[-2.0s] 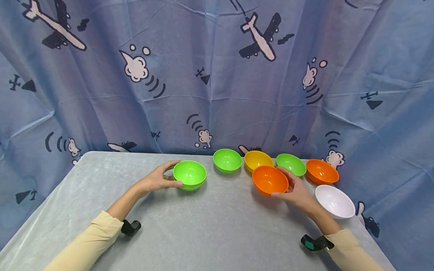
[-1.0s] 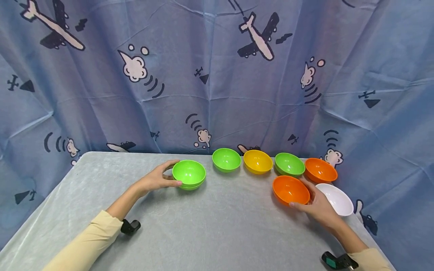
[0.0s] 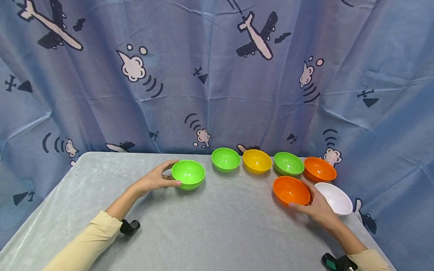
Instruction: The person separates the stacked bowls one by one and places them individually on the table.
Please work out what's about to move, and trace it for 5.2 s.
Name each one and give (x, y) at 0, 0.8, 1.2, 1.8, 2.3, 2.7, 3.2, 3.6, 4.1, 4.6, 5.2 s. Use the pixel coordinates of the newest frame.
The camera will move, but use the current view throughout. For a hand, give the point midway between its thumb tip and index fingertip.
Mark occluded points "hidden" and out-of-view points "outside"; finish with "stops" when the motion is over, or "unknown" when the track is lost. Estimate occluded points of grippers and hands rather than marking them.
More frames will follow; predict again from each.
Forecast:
right hand: (301, 188) (302, 185) (303, 181) (296, 173) (275, 167) (259, 166) (244, 167) (233, 168) (223, 166) (216, 167) (207, 169)

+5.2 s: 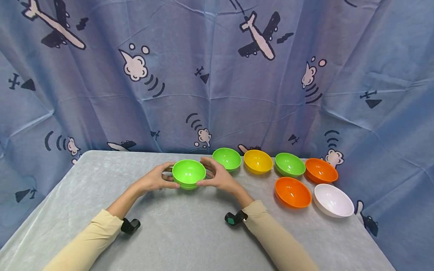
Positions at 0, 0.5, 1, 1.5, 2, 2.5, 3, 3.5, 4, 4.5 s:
green plastic bowl: (189, 173) (189, 173) (189, 173) (189, 172) (190, 171) (191, 168) (193, 165) (198, 163) (204, 164) (212, 166)
right hand: (208, 169) (203, 171) (202, 171) (201, 171) (202, 169) (202, 166) (206, 163) (209, 162) (215, 162) (223, 165)

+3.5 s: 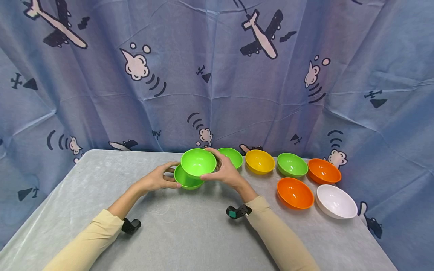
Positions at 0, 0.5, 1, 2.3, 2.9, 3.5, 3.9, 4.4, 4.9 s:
green plastic bowl: (199, 163) (205, 164) (213, 166) (237, 177) (248, 185) (252, 188) stops
right hand: (211, 162) (216, 162) (224, 165) (248, 175) (259, 183) (262, 187) stops

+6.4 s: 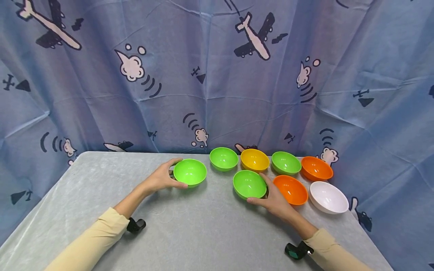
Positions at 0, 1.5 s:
green plastic bowl: (190, 173) (213, 184)
left hand: (192, 172) (214, 182)

